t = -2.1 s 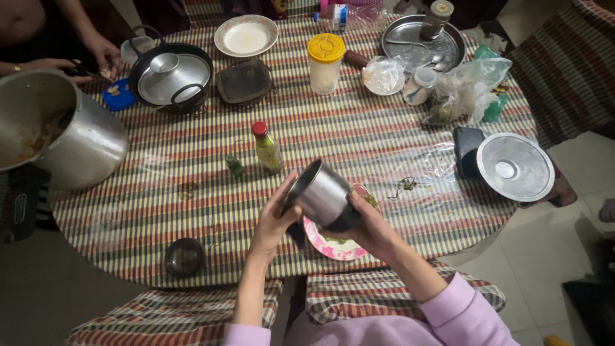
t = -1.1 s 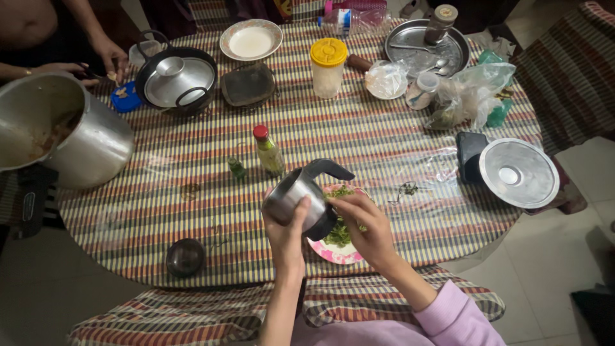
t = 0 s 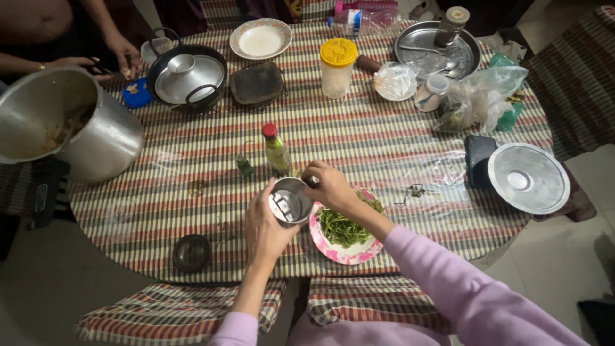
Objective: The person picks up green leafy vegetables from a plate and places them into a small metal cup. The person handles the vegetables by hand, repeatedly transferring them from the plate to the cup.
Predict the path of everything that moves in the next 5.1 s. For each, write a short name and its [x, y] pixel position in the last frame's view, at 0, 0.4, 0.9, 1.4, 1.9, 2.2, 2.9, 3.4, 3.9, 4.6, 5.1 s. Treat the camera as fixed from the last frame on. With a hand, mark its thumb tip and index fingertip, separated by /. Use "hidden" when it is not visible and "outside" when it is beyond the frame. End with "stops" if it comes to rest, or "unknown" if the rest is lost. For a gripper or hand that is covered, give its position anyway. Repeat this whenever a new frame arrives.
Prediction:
small steel cup with black handle: [290, 201] [273, 201] [272, 205] [281, 202] stops
pile of green leafy vegetables: [346, 224] [346, 224] [346, 224] [346, 224] [346, 224] [345, 202] [350, 207] [357, 207] [369, 200] [392, 188] [395, 194]
left hand: [304, 222]/[268, 183] [294, 215]/[255, 190] [283, 227]/[252, 194] [258, 215]/[246, 188] [302, 206]/[310, 194] [329, 228]/[325, 215] [322, 226]/[326, 216] [331, 241]/[329, 230] [339, 224]/[337, 219] [313, 172]/[314, 172] [329, 179]/[334, 176]
right hand: [305, 191]/[304, 178] [284, 187]/[287, 183] [288, 174]/[280, 170] [286, 207]/[279, 202] [363, 193]/[358, 188] [359, 217]/[352, 189] [356, 209]/[353, 197] [363, 205]/[360, 199] [362, 191]/[355, 193] [369, 215]/[356, 197] [365, 221]/[370, 177]

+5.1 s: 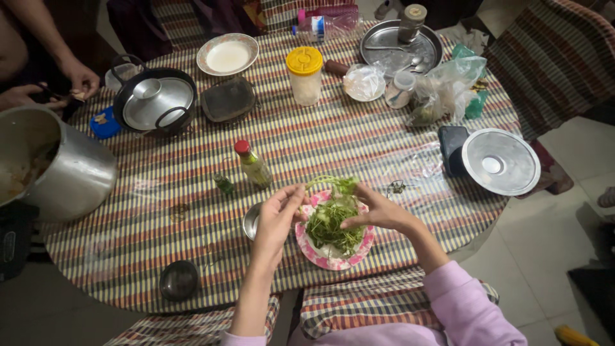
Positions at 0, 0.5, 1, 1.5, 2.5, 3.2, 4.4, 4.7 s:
pile of green leafy vegetables: [334, 221] [330, 219] [333, 224] [332, 229] [327, 240] [327, 237] [320, 232] [320, 234]
left hand: [301, 192]/[307, 188] [290, 196]/[294, 190] [309, 224]/[309, 224] [309, 227]/[310, 228] [300, 227]/[305, 216] [310, 221]/[318, 223] [302, 221]/[306, 217] [300, 219]/[304, 220]
right hand: [345, 228]/[345, 182] [345, 208]/[337, 188] [350, 194]/[347, 182] [335, 228]/[327, 210] [318, 234]/[311, 223] [324, 221]/[321, 224] [315, 248]/[306, 213] [319, 239]/[307, 226]

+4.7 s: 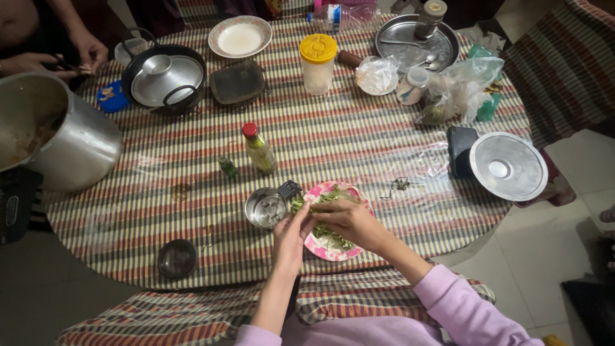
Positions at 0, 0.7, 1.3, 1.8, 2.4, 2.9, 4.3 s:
pile of green leafy vegetables: [327, 221] [340, 221] [332, 209] [330, 211] [330, 218] [330, 218] [336, 209]
left hand: [305, 208]/[309, 209] [333, 221]/[338, 204] [315, 231]/[321, 222] [312, 230]/[323, 230] [257, 199]/[256, 195] [256, 209]/[256, 202] [310, 216]/[316, 208]
right hand: [323, 228]/[312, 215] [337, 214]/[337, 206] [334, 229]/[329, 226] [334, 230]/[329, 227] [290, 199]/[291, 202] [273, 205]/[269, 198] [326, 230]/[330, 232]

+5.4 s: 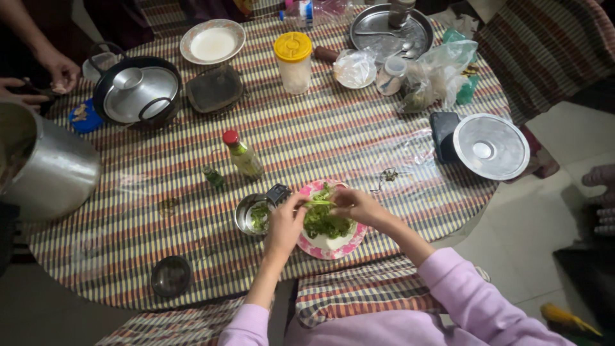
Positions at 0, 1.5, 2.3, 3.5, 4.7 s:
left hand: [307, 205]/[311, 199] [327, 218]/[332, 219] [322, 217]/[325, 217] [315, 214]/[327, 202] [311, 220]/[321, 225]
right hand: [334, 212]/[330, 208] [342, 182]/[333, 184] [321, 216]/[311, 203] [332, 209]/[327, 210] [327, 216]/[326, 219]

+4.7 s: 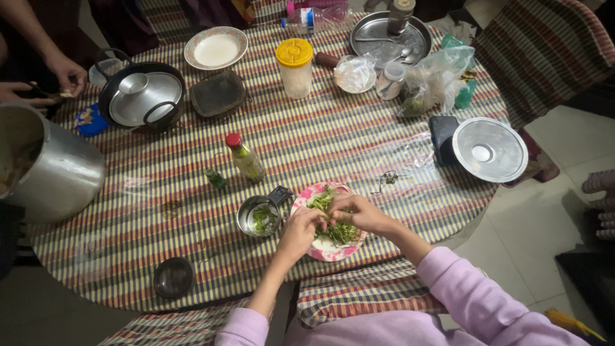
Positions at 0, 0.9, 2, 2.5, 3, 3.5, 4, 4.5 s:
pile of green leafy vegetables: [332, 217] [332, 224] [325, 227] [325, 220] [332, 214] [326, 226] [328, 227] [327, 213]
left hand: [313, 222]/[323, 228] [310, 211]/[320, 205] [304, 243]/[305, 236] [298, 229]/[302, 222] [290, 217]/[291, 211] [311, 229]/[302, 207] [314, 217]/[312, 211] [307, 232]/[315, 227]
right hand: [330, 218]/[329, 221] [324, 208]/[322, 200] [266, 194]/[263, 190] [331, 228]/[329, 227] [312, 239]/[307, 233] [325, 208]/[322, 203] [322, 220]/[319, 212] [331, 231]/[322, 228]

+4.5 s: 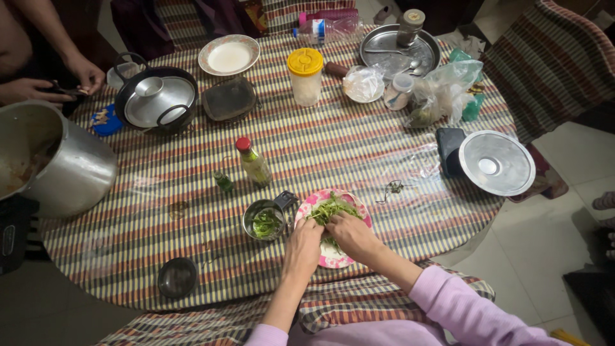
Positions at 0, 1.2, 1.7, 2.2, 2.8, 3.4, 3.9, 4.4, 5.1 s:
pile of green leafy vegetables: [332, 215] [334, 222] [334, 222] [328, 224] [336, 237] [337, 239] stops
left hand: [312, 234]/[321, 229] [251, 221]/[245, 212] [285, 219]/[283, 216] [305, 232]/[306, 225] [299, 230]/[301, 223] [300, 227]/[301, 222] [300, 228]/[303, 221] [301, 227]/[303, 221] [311, 222]/[309, 215]
right hand: [336, 234]/[328, 231] [271, 219]/[263, 204] [332, 196]/[331, 193] [327, 236]/[319, 231] [319, 204]/[316, 202] [318, 214]/[316, 204] [315, 205]/[317, 208] [317, 213]/[313, 208] [322, 217]/[317, 214]

